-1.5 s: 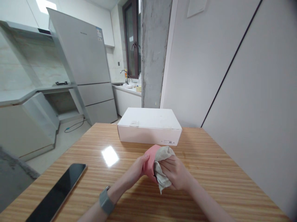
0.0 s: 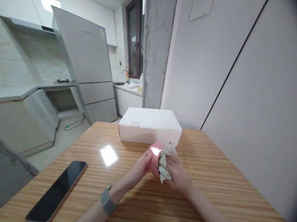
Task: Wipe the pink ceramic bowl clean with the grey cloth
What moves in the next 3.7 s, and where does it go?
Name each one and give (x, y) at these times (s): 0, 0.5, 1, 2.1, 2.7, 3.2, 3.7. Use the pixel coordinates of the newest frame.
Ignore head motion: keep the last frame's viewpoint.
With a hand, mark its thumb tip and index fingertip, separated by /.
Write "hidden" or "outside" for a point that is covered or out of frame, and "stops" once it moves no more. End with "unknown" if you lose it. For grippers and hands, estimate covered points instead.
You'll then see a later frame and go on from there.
pink ceramic bowl: (155, 159) (148, 170) (153, 164) (147, 175) (153, 164) (148, 173) (147, 156)
grey cloth: (166, 161) (160, 175) (165, 168) (159, 181) (166, 167) (161, 179) (172, 153)
left hand: (152, 153)/(159, 149) (151, 152)/(156, 155) (149, 150)/(159, 154) (150, 151)/(158, 159) (148, 149)/(155, 157) (150, 155)/(153, 158) (138, 145)/(146, 142)
right hand: (162, 173)/(158, 169) (156, 183)/(152, 180) (161, 180)/(155, 172) (157, 187)/(151, 183) (162, 180)/(156, 171) (158, 185)/(154, 183) (173, 156)/(166, 147)

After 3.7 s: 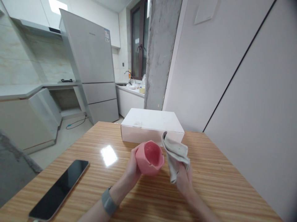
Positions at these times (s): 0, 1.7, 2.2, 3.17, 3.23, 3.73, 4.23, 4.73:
pink ceramic bowl: (149, 158) (160, 158) (163, 169) (166, 174) (165, 172) (164, 167) (163, 173) (160, 162)
left hand: (140, 146)/(148, 144) (155, 156)/(151, 147) (152, 155)/(160, 159) (155, 156)/(161, 162) (154, 156)/(161, 161) (153, 155)/(155, 156) (156, 159)/(159, 155) (157, 159)/(153, 146)
right hand: (176, 159)/(168, 149) (174, 154)/(169, 149) (174, 151)/(169, 151) (173, 152)/(169, 154) (173, 152)/(169, 153) (175, 153)/(172, 152) (172, 155)/(169, 153) (172, 155)/(169, 151)

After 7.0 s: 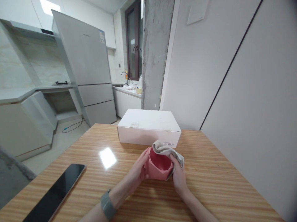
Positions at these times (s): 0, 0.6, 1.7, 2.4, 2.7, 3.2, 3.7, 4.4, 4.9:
pink ceramic bowl: (159, 164) (156, 167) (155, 160) (154, 170) (155, 170) (152, 159) (156, 167) (156, 161) (155, 163)
grey cloth: (169, 153) (168, 156) (168, 154) (166, 158) (165, 157) (163, 156) (163, 154) stops
left hand: (149, 153)/(154, 148) (153, 160)/(151, 150) (157, 163)/(148, 147) (150, 166)/(151, 150) (153, 168)/(151, 151) (152, 158)/(146, 142) (150, 157)/(151, 149) (154, 160)/(149, 145) (152, 160)/(149, 147)
right hand: (171, 154)/(168, 150) (169, 157)/(166, 153) (168, 157)/(166, 152) (168, 159)/(160, 153) (166, 155)/(159, 152) (163, 161)/(160, 155) (165, 155)/(161, 151) stops

